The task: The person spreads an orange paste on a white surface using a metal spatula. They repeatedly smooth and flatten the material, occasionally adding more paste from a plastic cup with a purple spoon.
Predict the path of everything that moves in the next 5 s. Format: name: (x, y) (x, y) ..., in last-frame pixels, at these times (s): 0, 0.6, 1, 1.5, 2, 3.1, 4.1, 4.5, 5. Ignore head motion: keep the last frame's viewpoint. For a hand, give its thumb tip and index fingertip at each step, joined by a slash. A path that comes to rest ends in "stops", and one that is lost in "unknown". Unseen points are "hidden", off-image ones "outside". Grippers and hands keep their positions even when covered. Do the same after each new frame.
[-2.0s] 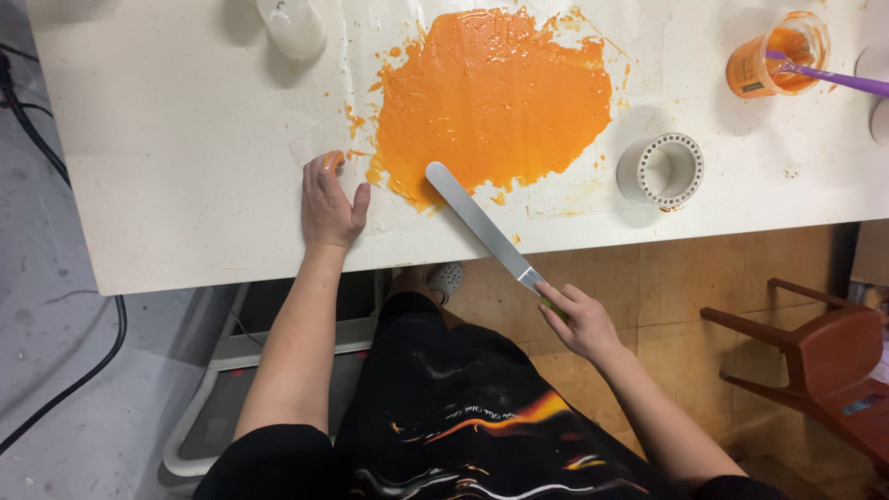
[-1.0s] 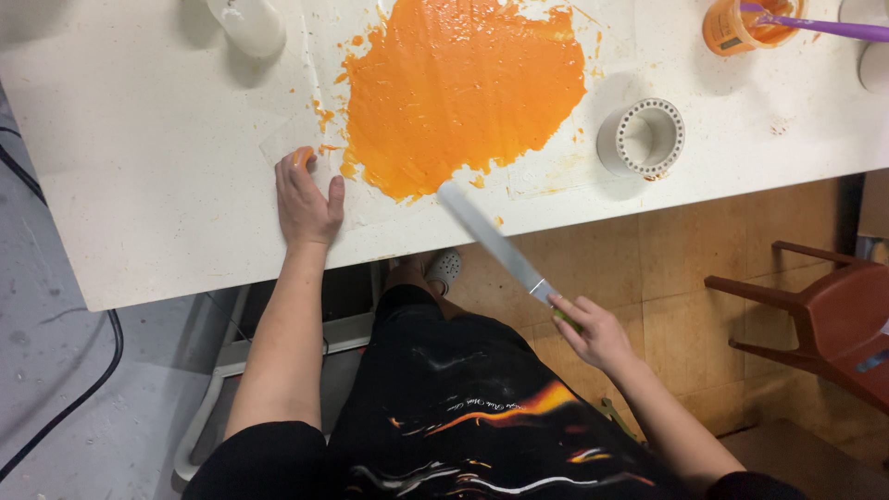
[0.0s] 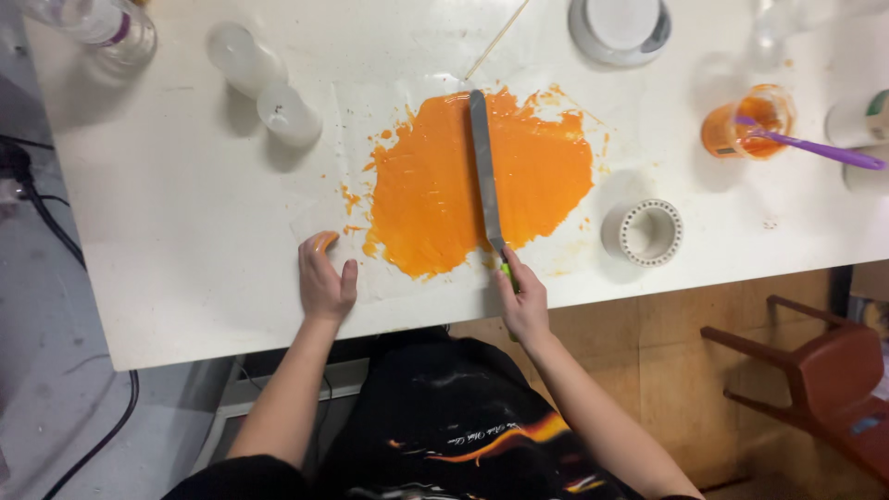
metal spatula with green handle: (489, 197) (466, 191) (434, 201) (515, 183) (440, 194) (482, 220) (468, 249) (440, 254) (439, 255)
right hand: (496, 269)/(503, 243) (480, 273)/(487, 244) (458, 279)/(461, 248) (517, 263)/(525, 238) (467, 276)/(470, 244) (510, 298)/(510, 268) (513, 324)/(508, 295) (486, 324)/(479, 294) (488, 326)/(480, 299)

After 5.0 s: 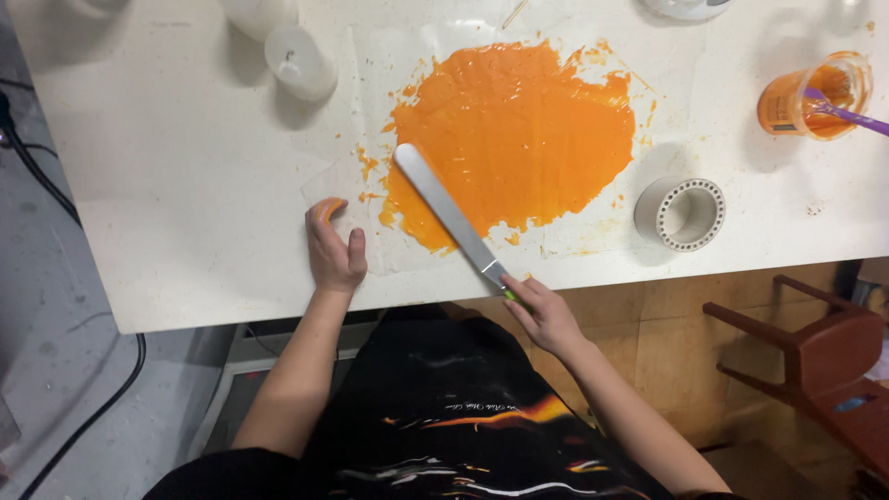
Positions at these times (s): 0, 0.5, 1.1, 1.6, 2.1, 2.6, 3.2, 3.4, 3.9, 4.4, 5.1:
metal spatula with green handle: (460, 228) (458, 218) (426, 231) (442, 222) (447, 248) (441, 277) (450, 269) (475, 251) (487, 208) (492, 228) (501, 231)
left hand: (361, 228)/(338, 202) (355, 228)/(328, 196) (354, 226)/(328, 194) (355, 226)/(328, 194) (356, 225)/(328, 195) (355, 225)/(329, 197) (357, 225)/(330, 197) (357, 225)/(330, 196) (461, 267)/(490, 305) (421, 204)/(504, 217) (459, 173)/(441, 205)
right hand: (508, 305)/(501, 276) (492, 303)/(491, 275) (462, 312)/(461, 283) (473, 304)/(473, 276) (488, 330)/(485, 299) (495, 349)/(489, 320) (499, 342)/(493, 314) (517, 332)/(515, 303) (521, 309)/(524, 276) (547, 326)/(540, 289) (561, 325)/(554, 287)

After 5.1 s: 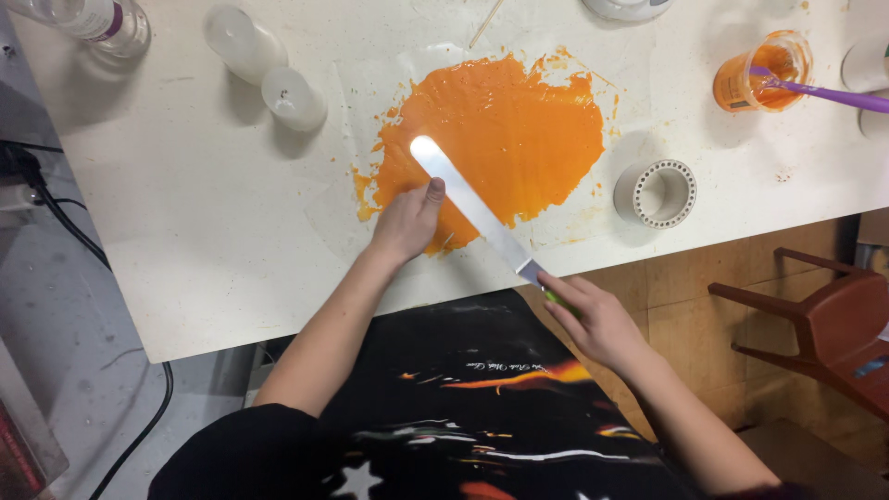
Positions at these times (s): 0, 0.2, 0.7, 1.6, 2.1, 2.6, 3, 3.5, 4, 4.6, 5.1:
metal spatula with green handle: (489, 226) (503, 217) (487, 222) (502, 264) (500, 239) (506, 230) (518, 250) (527, 236) (511, 263) (514, 244) (428, 282)
left hand: (444, 179)/(433, 211) (426, 176)/(434, 174) (402, 160)/(467, 181) (354, 229)/(347, 211) (362, 226)/(350, 211) (358, 224)/(346, 209) (357, 224)/(346, 210) (357, 224)/(346, 210) (358, 224)/(347, 211) (362, 225)/(347, 213) (358, 226)/(338, 212)
right hand: (553, 305)/(543, 271) (553, 299)/(546, 268) (537, 306)/(533, 274) (557, 324)/(548, 297) (547, 304)/(541, 279) (554, 299)/(550, 274) (565, 313)/(559, 289) (571, 308)/(567, 284) (561, 323)/(553, 301) (546, 316)/(546, 293) (480, 345)/(473, 320)

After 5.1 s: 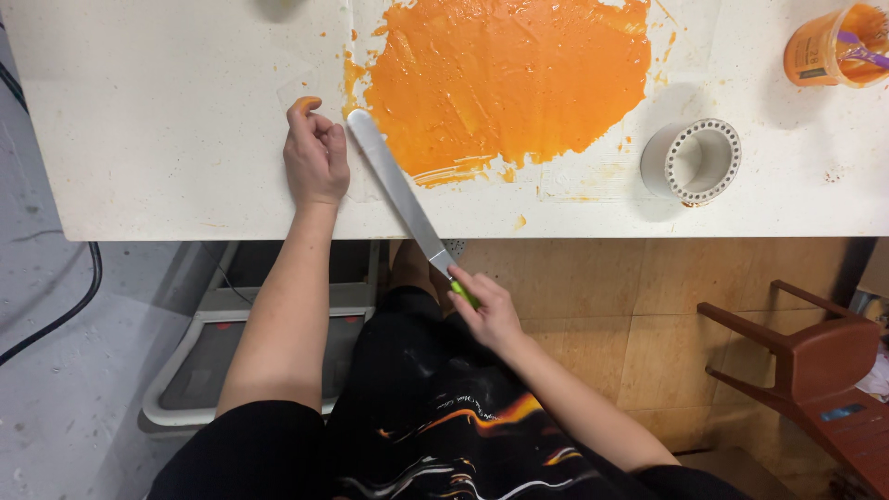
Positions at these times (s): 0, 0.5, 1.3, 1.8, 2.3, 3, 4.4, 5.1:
metal spatula with green handle: (411, 212) (476, 182) (502, 167) (446, 181) (444, 181) (399, 194) (493, 238) (459, 201)
left hand: (338, 118)/(318, 99) (339, 119)/(316, 97) (339, 119)/(316, 100) (340, 121)/(317, 99) (337, 120)/(312, 98) (307, 121)/(277, 91) (326, 143)/(423, 161) (376, 144)/(404, 180)
right hand: (455, 296)/(454, 266) (493, 274)/(499, 244) (511, 265)/(521, 237) (474, 272)/(476, 242) (478, 279)/(479, 248) (447, 286)/(444, 255) (566, 329)/(555, 290) (523, 292)/(514, 257)

